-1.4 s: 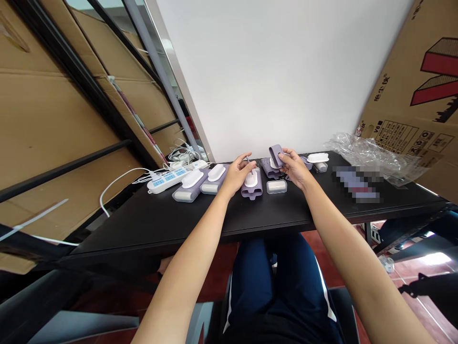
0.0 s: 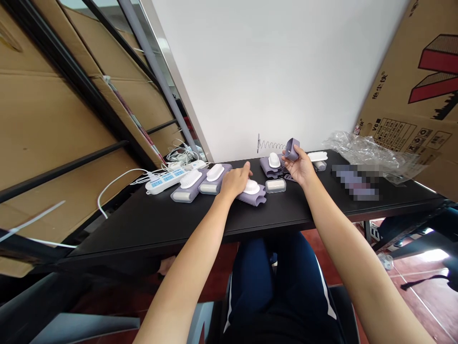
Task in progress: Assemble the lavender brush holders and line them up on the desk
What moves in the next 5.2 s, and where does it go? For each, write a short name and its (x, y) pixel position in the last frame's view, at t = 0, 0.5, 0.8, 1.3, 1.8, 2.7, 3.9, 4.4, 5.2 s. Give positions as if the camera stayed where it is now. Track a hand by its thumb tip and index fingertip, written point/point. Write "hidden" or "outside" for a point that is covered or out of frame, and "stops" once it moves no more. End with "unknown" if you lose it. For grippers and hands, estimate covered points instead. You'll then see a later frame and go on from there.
lavender holder with white brush: (251, 192) (255, 187) (253, 186) (258, 174) (252, 165) (255, 167) (255, 165) (258, 166) (259, 167)
lavender end cap: (292, 149) (294, 149) (293, 150) (299, 150) (296, 151) (275, 155) (273, 155) (274, 157) (270, 159)
metal spring with end plate: (271, 146) (273, 145) (273, 146) (280, 145) (276, 153) (268, 160) hidden hidden hidden
left hand: (250, 163)/(254, 178) (265, 173)/(261, 175) (264, 182)/(263, 172) (264, 187)/(261, 162) (258, 174)/(250, 150) (259, 176)/(256, 156) (260, 175)/(258, 157) (261, 176)/(260, 159) (262, 177)/(261, 160)
right hand: (293, 144)/(291, 149) (295, 145)/(292, 149) (296, 144)/(293, 149) (302, 144)/(297, 148) (298, 146)/(296, 149) (273, 154)/(272, 152) (272, 155)/(271, 149) (269, 160)/(273, 149) (272, 155)/(268, 150)

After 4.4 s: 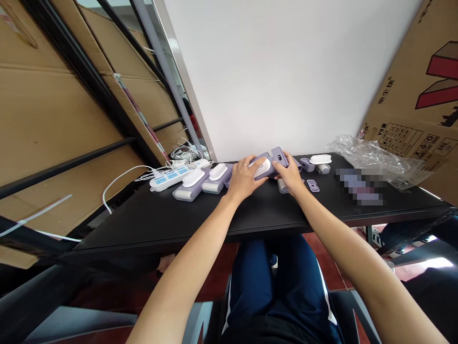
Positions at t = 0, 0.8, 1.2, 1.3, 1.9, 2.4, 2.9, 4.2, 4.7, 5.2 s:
lavender holder with white brush: (261, 167) (263, 168) (262, 166) (260, 164) (252, 167) (254, 185) (254, 186) (238, 174) (226, 185) (226, 185)
lavender end cap: (278, 159) (274, 161) (271, 157) (269, 155) (253, 147) (259, 170) (256, 170) hidden hidden hidden
lavender slotted holder body: (277, 167) (277, 167) (277, 167) (277, 167) (277, 167) (277, 167) (277, 167) (277, 167) (273, 168) (265, 159)
white oval brush head: (277, 161) (277, 161) (277, 161) (277, 161) (277, 161) (277, 161) (277, 161) (281, 160) (288, 159) (272, 174)
left hand: (264, 177)/(264, 160) (266, 178)/(265, 161) (266, 177)/(262, 158) (265, 175)/(257, 155) (242, 156)/(246, 156) (239, 155)/(243, 155) (237, 172)/(239, 166) (256, 172)/(261, 171) (256, 171)/(260, 171) (256, 170)/(254, 154)
right hand: (273, 162)/(277, 150) (276, 156)/(272, 151) (273, 158)/(272, 151) (278, 154)/(274, 151) (262, 172)/(262, 161) (261, 178)/(259, 170) (256, 183)/(261, 184) (274, 173)/(277, 165) (281, 172)/(279, 170) (279, 158)/(275, 156)

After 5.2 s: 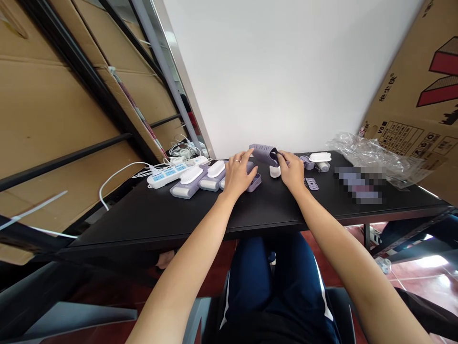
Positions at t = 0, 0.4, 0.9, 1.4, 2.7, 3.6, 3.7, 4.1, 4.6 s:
lavender slotted holder body: (263, 154) (259, 157) (230, 149) (230, 152) (239, 155) (242, 157) (240, 156) (243, 158) (243, 158)
white lint roller: (283, 182) (283, 182) (277, 181) (273, 181) (267, 161) (264, 165) stops
left hand: (255, 168)/(254, 151) (262, 169)/(249, 144) (244, 151)/(233, 145) (227, 148)/(237, 149) (243, 150)/(245, 151) (245, 151)/(248, 151) (243, 150)/(247, 150) (248, 153)/(246, 149) (248, 153)/(248, 152)
right hand: (279, 155)/(274, 154) (289, 147)/(278, 157) (278, 177)/(276, 169) (278, 170)/(279, 168) (267, 166)/(271, 157) (262, 170)/(261, 158) stops

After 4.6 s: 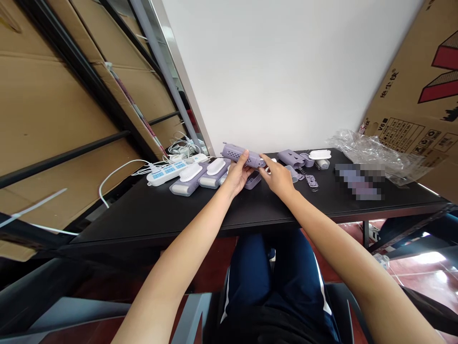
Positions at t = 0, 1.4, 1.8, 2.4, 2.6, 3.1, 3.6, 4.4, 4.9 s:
lavender slotted holder body: (242, 156) (224, 152) (234, 153) (245, 156) (247, 156) (248, 158) (231, 151) (232, 150) (235, 151)
white lint roller: (263, 161) (246, 153) (255, 153) (265, 164) (266, 165) (267, 167) (248, 163) (243, 165) (245, 168)
clear plastic roller cover: (293, 174) hidden (282, 158) (267, 164) (268, 165) (268, 167) (249, 164) (244, 166) (246, 169)
left hand: (247, 150)/(247, 150) (229, 144)/(226, 145) (237, 149)/(238, 146) (249, 159)/(248, 148) (252, 160)/(251, 149) (254, 161)/(252, 150) (227, 143)/(239, 146) (212, 143)/(243, 146) (217, 143)/(248, 149)
right hand: (260, 168)/(259, 155) (283, 166)/(287, 165) (281, 154)/(280, 150) (268, 157)/(270, 159) (268, 157)/(270, 159) (267, 157)/(271, 159) (266, 163)/(264, 166) (273, 165)/(271, 164) (273, 169)/(277, 168)

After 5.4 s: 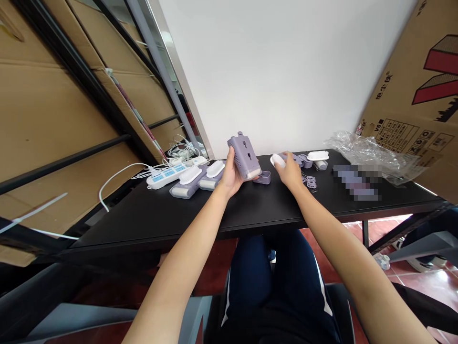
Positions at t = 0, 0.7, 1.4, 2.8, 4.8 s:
lavender slotted holder body: (245, 157) (259, 167) (259, 167) (264, 163) (242, 154)
white oval brush head: (278, 161) (270, 157) (270, 159) hidden (249, 150)
left hand: (231, 147)/(252, 151) (258, 160)/(260, 159) (260, 162)/(261, 157) (270, 178)/(258, 151) (236, 150)/(248, 146)
right hand: (276, 164)/(280, 156) (270, 154)/(269, 156) (269, 155)/(267, 149) (276, 152)/(266, 157) (268, 160)/(262, 163)

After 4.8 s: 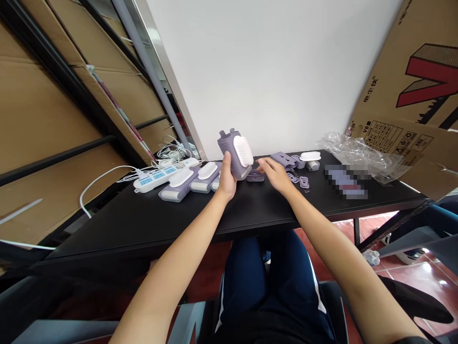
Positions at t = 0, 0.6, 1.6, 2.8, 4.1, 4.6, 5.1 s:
lavender slotted holder body: (235, 155) (241, 161) (249, 171) (254, 179) stops
white oval brush head: (243, 151) (240, 155) (249, 163) (254, 172) stops
white lint roller: hidden (243, 177) (249, 184) (251, 192) stops
clear plastic roller cover: hidden (243, 178) (249, 185) (251, 193) stops
metal coil spring: hidden hidden (287, 187) hidden (276, 160) (275, 161) (274, 164)
small lavender plate: (293, 178) (293, 178) hidden (286, 177) (249, 156) (250, 156) (253, 158)
left hand: (228, 151)/(241, 147) (231, 151)/(247, 159) (243, 160)/(248, 162) (245, 162)/(245, 160) (247, 162)/(247, 160) (250, 165)/(251, 157) (252, 167)/(252, 161)
right hand: (261, 161)/(256, 164) (265, 177)/(265, 173) (288, 170)/(296, 170) (285, 177)/(290, 175) (265, 157)/(266, 156) (261, 161)/(260, 156) (258, 165)/(260, 159)

